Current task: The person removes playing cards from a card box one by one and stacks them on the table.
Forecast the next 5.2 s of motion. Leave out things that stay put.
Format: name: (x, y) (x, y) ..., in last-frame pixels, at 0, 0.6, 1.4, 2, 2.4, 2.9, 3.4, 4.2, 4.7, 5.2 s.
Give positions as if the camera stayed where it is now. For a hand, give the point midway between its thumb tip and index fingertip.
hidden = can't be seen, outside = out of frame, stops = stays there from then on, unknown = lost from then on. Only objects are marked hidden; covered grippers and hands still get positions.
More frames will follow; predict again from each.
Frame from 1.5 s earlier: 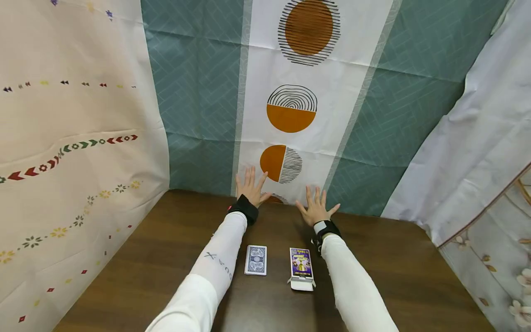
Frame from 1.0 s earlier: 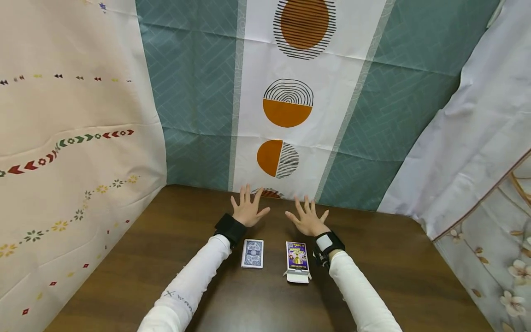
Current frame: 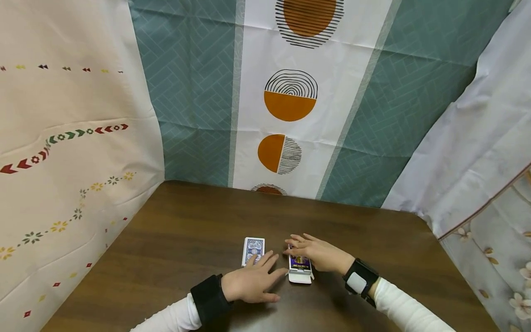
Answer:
purple card box: (300, 266) (299, 263) (303, 262) (307, 260) (306, 250) (299, 237) (300, 238) (303, 238) (306, 236) (307, 235)
blue-backed playing card: hidden hidden hidden hidden hidden hidden (283, 237) (283, 236) (269, 225) (253, 222)
left hand: (282, 288) (277, 309) (281, 314) (287, 264) (288, 255) (281, 242) (280, 241) (280, 239) (256, 226) (239, 216)
right hand: (294, 255) (297, 255) (302, 264) (303, 264) (302, 255) (296, 243) (297, 244) (299, 244) (304, 242) (307, 241)

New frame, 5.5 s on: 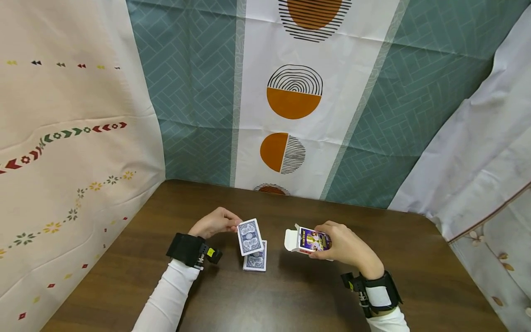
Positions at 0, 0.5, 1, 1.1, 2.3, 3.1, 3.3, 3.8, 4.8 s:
blue-backed playing card: (250, 237) (255, 251) (257, 252) (256, 253) (257, 259) stops
left hand: (238, 225) (244, 229) (245, 231) (245, 232) (248, 237) (247, 238) (247, 237) (247, 238) (275, 238)

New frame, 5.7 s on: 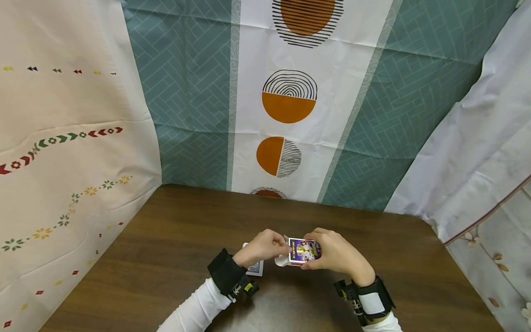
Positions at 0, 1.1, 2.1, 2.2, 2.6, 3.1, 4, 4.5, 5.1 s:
blue-backed playing card: hidden (287, 248) (277, 241) (277, 241) (274, 241) (256, 244) (247, 261) (249, 261) (250, 267)
left hand: (287, 253) (281, 247) (267, 237) (266, 237) (258, 232) (248, 226) (243, 242) stops

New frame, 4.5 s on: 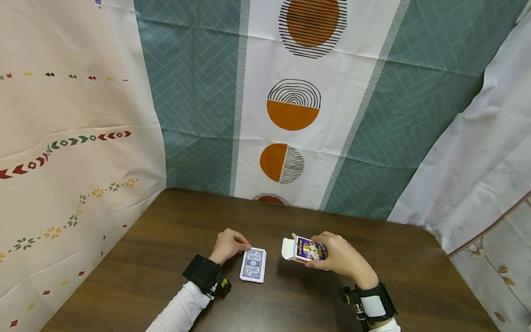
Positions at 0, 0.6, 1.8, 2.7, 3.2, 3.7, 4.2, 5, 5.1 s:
blue-backed playing card: hidden hidden hidden (291, 253) (282, 249) (275, 243) (251, 251) (250, 264) (251, 264)
left hand: (247, 248) (247, 249) (290, 253) (288, 255) (276, 249) (260, 241) (245, 238) (245, 248) (245, 248)

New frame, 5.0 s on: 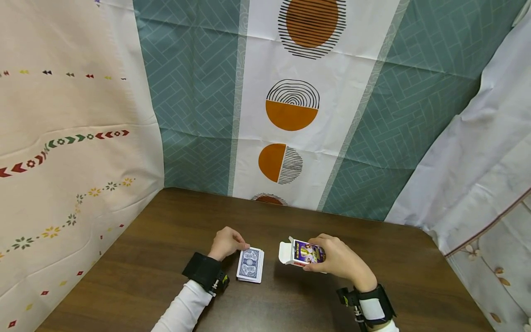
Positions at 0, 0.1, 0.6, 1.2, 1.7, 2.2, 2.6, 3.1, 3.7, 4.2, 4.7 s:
blue-backed playing card: hidden hidden hidden hidden hidden hidden hidden (283, 252) (277, 249) (273, 247) (253, 252)
left hand: (243, 248) (243, 248) (244, 249) (244, 248) (276, 249) (284, 257) (284, 260) (278, 257) (267, 250) (260, 244) (243, 242)

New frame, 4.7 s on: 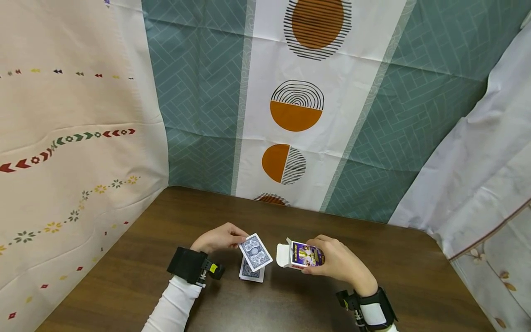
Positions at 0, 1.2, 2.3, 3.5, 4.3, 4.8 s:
blue-backed playing card: (256, 252) (249, 264) (252, 271) stops
blue-backed playing card: hidden hidden hidden (282, 256) (284, 253) (278, 246)
left hand: (246, 241) (244, 248) (275, 255) (279, 260) (281, 259) (267, 251)

